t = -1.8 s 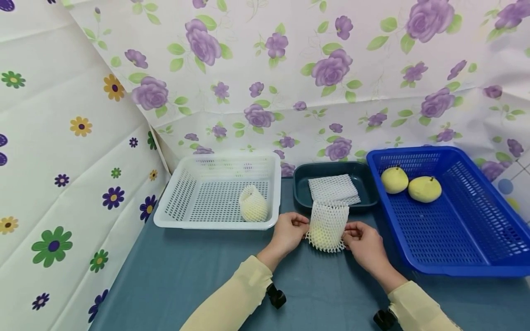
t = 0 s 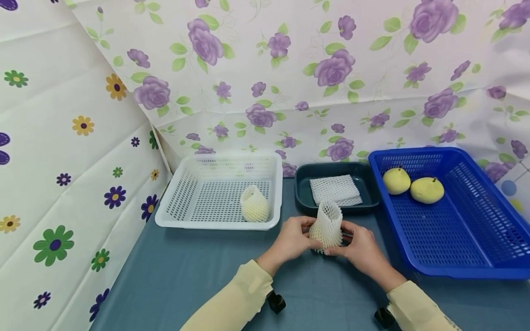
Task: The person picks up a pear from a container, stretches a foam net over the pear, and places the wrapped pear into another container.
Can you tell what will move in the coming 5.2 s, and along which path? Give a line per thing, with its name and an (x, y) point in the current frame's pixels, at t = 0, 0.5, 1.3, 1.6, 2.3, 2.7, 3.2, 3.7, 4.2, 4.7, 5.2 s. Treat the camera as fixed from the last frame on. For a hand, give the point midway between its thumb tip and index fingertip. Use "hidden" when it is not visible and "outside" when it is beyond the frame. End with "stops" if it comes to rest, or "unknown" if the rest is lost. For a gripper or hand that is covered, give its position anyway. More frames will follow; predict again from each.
yellow pear: (325, 237) (325, 237) (325, 238) (326, 238) (332, 217) (333, 213) (335, 212) (333, 213) (331, 208) (329, 204) (329, 203)
white foam net: (326, 227) (325, 228) (325, 228) (326, 229) (334, 206) (335, 202) (336, 201) (334, 202) (331, 198) (329, 194) (328, 194)
left hand: (318, 230) (317, 232) (312, 231) (313, 232) (316, 213) (311, 205) (312, 207) (311, 209) (317, 202) stops
right hand: (323, 233) (323, 233) (323, 233) (323, 233) (330, 216) (332, 213) (335, 211) (334, 214) (332, 211) stops

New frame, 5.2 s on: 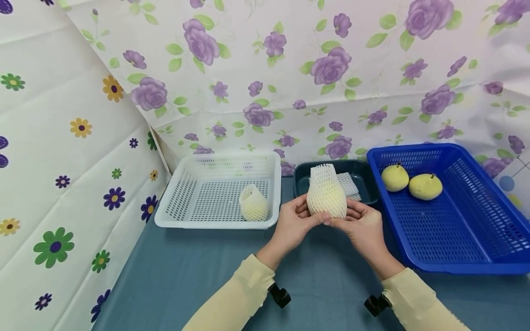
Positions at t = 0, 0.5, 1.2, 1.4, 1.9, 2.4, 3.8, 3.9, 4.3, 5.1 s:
yellow pear: (327, 201) (327, 202) (324, 196) (325, 196) (329, 194) (321, 193) (313, 198) (309, 199) (291, 195) (225, 182)
white foam net: (326, 192) (327, 194) (323, 190) (325, 191) (330, 188) (320, 188) (309, 194) (306, 195) (287, 191) (219, 178)
left hand: (318, 201) (317, 202) (315, 203) (316, 204) (312, 194) (317, 193) (309, 200) (307, 201) (288, 194) (224, 181)
right hand: (330, 206) (329, 209) (333, 202) (333, 203) (334, 197) (324, 196) (315, 200) (313, 201) (306, 200) (276, 212)

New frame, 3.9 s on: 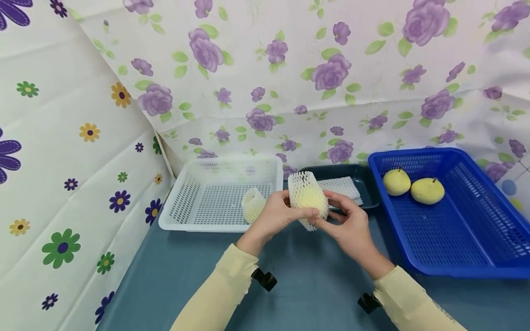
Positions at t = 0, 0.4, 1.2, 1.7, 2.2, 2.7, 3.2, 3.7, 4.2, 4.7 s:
yellow pear: (311, 201) (292, 198) (228, 184) (219, 192) (218, 196) (223, 201) (230, 206) (230, 210) stops
white foam net: (307, 198) (289, 194) (222, 181) (215, 188) (215, 192) (222, 197) (229, 202) (228, 206) stops
left hand: (308, 203) (289, 197) (226, 183) (219, 190) (219, 195) (224, 199) (231, 205) (230, 208) stops
right hand: (314, 204) (307, 203) (278, 215) (271, 215) stops

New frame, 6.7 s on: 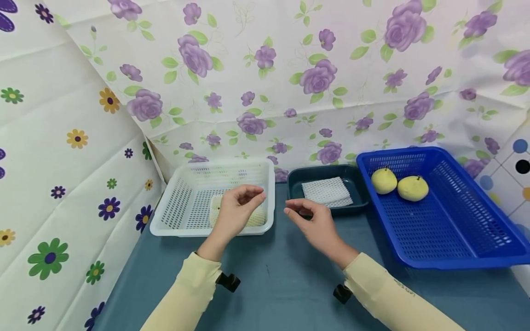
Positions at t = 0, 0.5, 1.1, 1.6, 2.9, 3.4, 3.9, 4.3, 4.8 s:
yellow pear: (412, 188) (412, 188) (412, 188) (412, 188) (411, 192) (408, 204) (407, 205) (400, 194) (379, 188)
left hand: (262, 193) (280, 202) (320, 187) (355, 192) (377, 208) (377, 209) (377, 209) (375, 208) (353, 196)
right hand: (282, 205) (297, 206) (369, 160) (413, 158) (400, 188) (398, 204) (396, 205) (390, 195) (367, 186)

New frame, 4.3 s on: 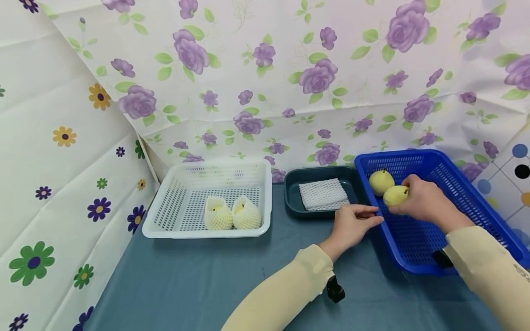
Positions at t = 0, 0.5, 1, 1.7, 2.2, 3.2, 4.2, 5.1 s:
yellow pear: (399, 198) (379, 192) (355, 198) (330, 210) (324, 216) (320, 238) stops
left hand: (374, 212) (351, 199) (316, 186) (309, 199) (313, 212) (314, 234) (316, 232) (297, 208)
right hand: (389, 198) (367, 189) (345, 196) (322, 207) (318, 214) (315, 235) (317, 234) (326, 220)

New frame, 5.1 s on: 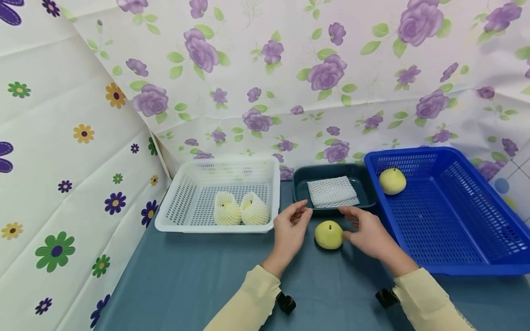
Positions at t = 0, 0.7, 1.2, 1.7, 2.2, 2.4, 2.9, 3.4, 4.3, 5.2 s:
white foam net: (332, 190) (332, 190) (332, 190) (332, 190) (327, 189) (327, 188) (327, 182) (322, 176) (318, 195) (334, 217)
left hand: (305, 205) (305, 199) (299, 199) (300, 200) (300, 200) (300, 200) (300, 200) (299, 201) (302, 190) (316, 200)
right hand: (334, 218) (333, 191) (324, 191) (321, 194) (327, 195) (327, 196) (331, 187) (329, 181) (318, 209) (327, 203)

